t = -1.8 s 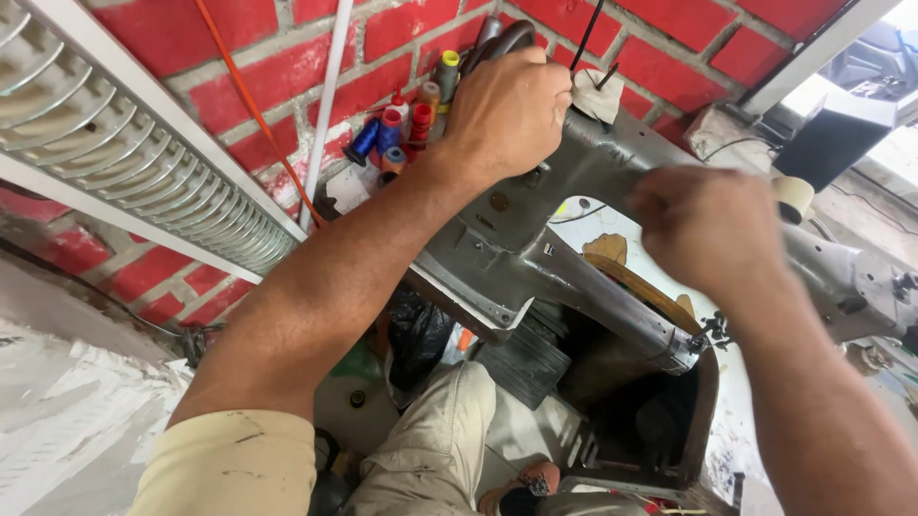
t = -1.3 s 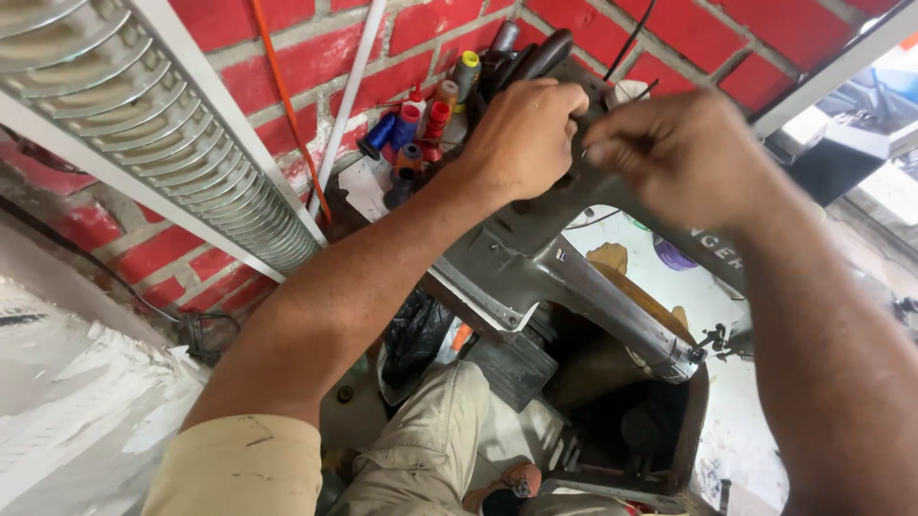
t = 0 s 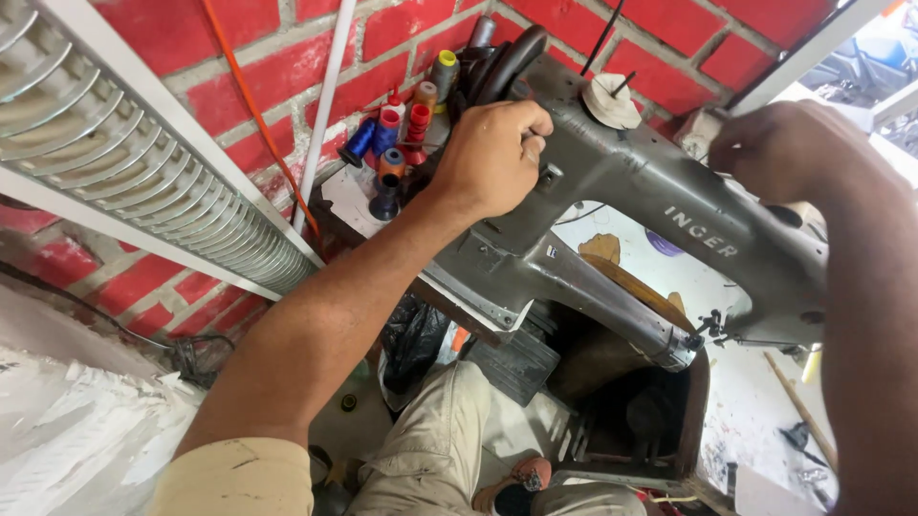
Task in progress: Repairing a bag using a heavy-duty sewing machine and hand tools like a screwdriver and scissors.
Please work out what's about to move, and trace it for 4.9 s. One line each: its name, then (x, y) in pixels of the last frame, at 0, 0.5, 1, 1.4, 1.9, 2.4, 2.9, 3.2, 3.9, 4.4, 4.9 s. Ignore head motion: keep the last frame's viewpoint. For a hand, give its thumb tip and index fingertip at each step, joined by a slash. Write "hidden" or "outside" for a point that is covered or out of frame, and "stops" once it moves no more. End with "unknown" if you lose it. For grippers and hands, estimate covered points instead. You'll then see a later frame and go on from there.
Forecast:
thin dark sewing thread: (711, 155) (774, 215) (845, 283) (916, 350) outside outside (825, 371) (785, 355) (774, 370) (823, 410) (889, 340)
left hand: (534, 140)/(547, 132) (559, 130)/(569, 116) (596, 125)/(593, 104) (808, 299)/(869, 253) (899, 290)/(864, 292) (907, 298)/(882, 292) (902, 305)/(873, 287) (913, 306)/(887, 290) (911, 305)/(881, 292) outside/(881, 297) outside/(879, 293)
right hand: (746, 157)/(714, 172) (743, 285)/(716, 290) (788, 335)/(778, 329) outside outside outside (809, 364)/(801, 401) (751, 355)/(762, 375) (759, 365)/(751, 392) (812, 410)/(816, 447) (878, 338)/(898, 389)

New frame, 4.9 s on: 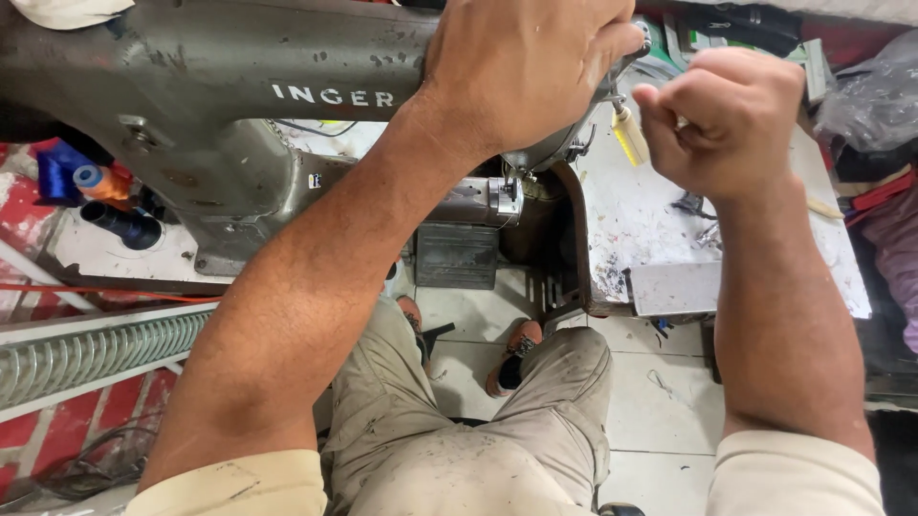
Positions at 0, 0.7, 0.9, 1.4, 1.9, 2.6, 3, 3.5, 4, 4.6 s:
thin dark sewing thread: (637, 89) (546, 197) (565, 223) (601, 231) (601, 195) (615, 139) (617, 126) (613, 105) (612, 132) (614, 114)
left hand: (635, 28)/(586, 38) (637, 31)/(583, 36) (639, 36)/(586, 36) (589, 197)/(599, 194) (606, 188)/(594, 192) (523, 72)/(511, 47) (523, 77)/(512, 55) (572, 85)/(619, 63) (608, 103)/(626, 82) (627, 76)/(655, 70)
right hand: (637, 89)/(683, 135) (556, 196)/(571, 221) (568, 228)/(579, 252) (596, 230)/(623, 262) (590, 196)/(594, 190) (615, 142)/(618, 159) (613, 134)/(615, 151) (613, 109)/(610, 130) (604, 107)/(603, 146) (608, 122)/(634, 128)

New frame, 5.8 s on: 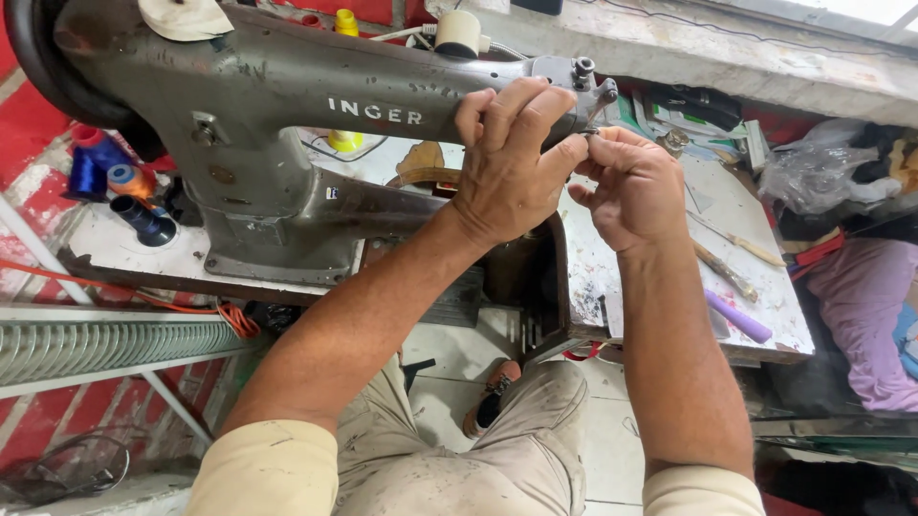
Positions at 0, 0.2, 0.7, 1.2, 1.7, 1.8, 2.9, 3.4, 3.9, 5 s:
thin dark sewing thread: (590, 135) (594, 137) (588, 206) (573, 222) (473, 317) (480, 282) (509, 222) (510, 265) (505, 271) (506, 304)
left hand: (568, 132)/(571, 150) (566, 139)/(574, 158) (603, 134)/(582, 162) (559, 187)/(548, 209) (452, 332)/(455, 346) (443, 312)/(444, 318) (496, 200)/(504, 202) (455, 212)/(460, 194) (500, 208)/(507, 177) (499, 281)/(502, 290)
right hand: (589, 145)/(610, 153) (591, 149)/(596, 154) (594, 212)/(587, 203) (587, 245)/(596, 223) (538, 250)/(519, 263) (521, 257)/(509, 271) (512, 229)/(517, 258) (511, 266)/(512, 284) (505, 275)/(507, 295) (508, 314)/(509, 325)

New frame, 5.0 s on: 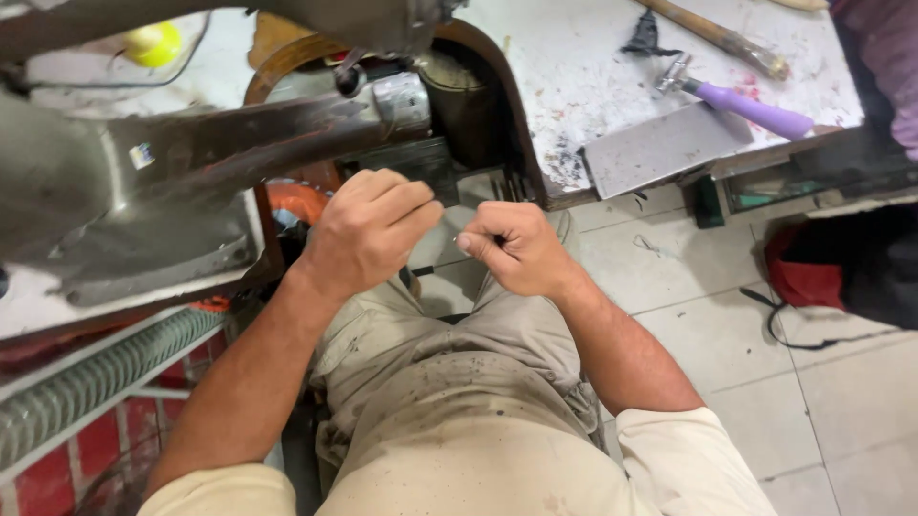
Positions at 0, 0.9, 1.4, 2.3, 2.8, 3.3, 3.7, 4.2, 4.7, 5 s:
red-handled scissors: hidden hidden hidden (751, 202) (768, 219) (741, 211) (574, 117) (605, 203) (549, 274) (526, 242)
small tool drawer: hidden (739, 181) (702, 190) (745, 213) stops
thin dark sewing thread: (450, 226) (443, 215) (439, 209) (428, 207) (427, 208) (420, 195) (374, 165) (448, 216) (477, 188) (476, 165)
left hand: (424, 208)/(437, 213) (399, 221)/(404, 211) (434, 211)/(434, 203) (426, 216)/(423, 205) (425, 211)/(421, 208) (416, 206)/(416, 194) (368, 165)/(349, 190) (424, 222)/(422, 239) (467, 186)/(450, 208) (469, 167)/(464, 178)
right hand: (460, 233)/(466, 246) (712, 166)/(749, 166) (741, 157)/(719, 167) (768, 215)/(780, 214) (791, 221)/(791, 207) (758, 222)/(769, 190) (591, 157)/(592, 118) (572, 248)/(597, 187) (521, 300)/(538, 262) (506, 249)/(510, 223)

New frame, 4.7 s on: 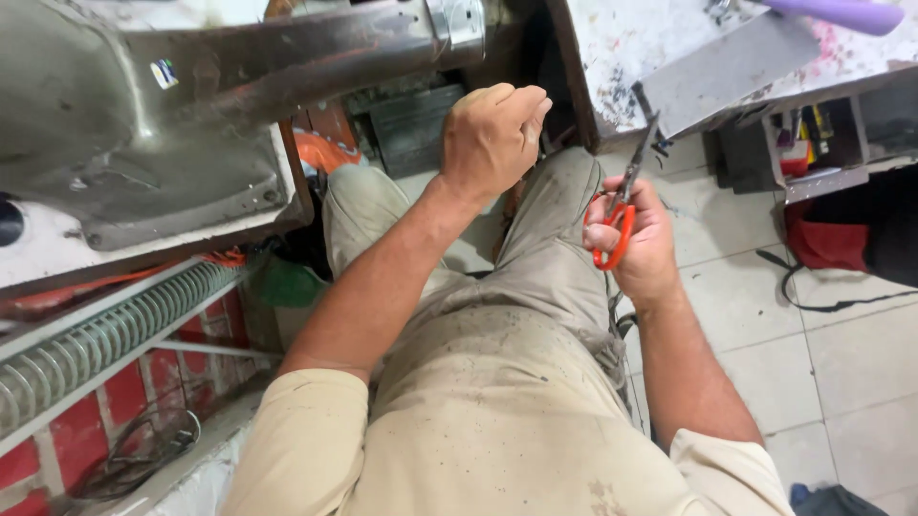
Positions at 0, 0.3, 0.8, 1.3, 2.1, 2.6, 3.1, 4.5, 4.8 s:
red-handled scissors: (624, 201) (600, 164) (566, 142) (667, 39) (664, 49) stops
thin dark sewing thread: (551, 102) (559, 69) (552, 77) (471, 42) outside hidden hidden hidden hidden
left hand: (540, 99)/(519, 126) (551, 71)/(541, 87) (544, 79)/(533, 100) (430, 52)/(449, 60) (423, 8)/(441, 10) (435, 6)/(433, 32) outside/(424, 41) (443, 2)/(446, 12) (440, 18)/(439, 33)
right hand: (588, 232)/(607, 190) (573, 176)/(575, 148) (539, 157)/(542, 145) (656, 55)/(684, 26) (549, 72)/(559, 71) (572, 26)/outside outside (570, 87)/(609, 34) (514, 60)/(546, 9)

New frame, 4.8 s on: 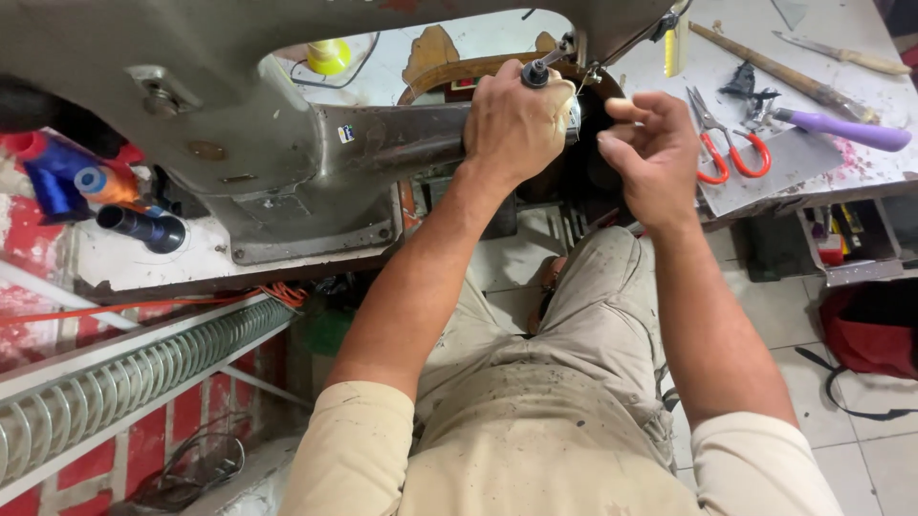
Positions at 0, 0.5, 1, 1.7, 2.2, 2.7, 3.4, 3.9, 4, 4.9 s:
right hand: (604, 139)/(635, 105) (584, 103)/(613, 76) (588, 107)/(613, 100) (585, 110)/(609, 102) (586, 113)/(608, 105) (579, 101)/(612, 82) (581, 108)/(617, 93) (581, 111)/(617, 99) stops

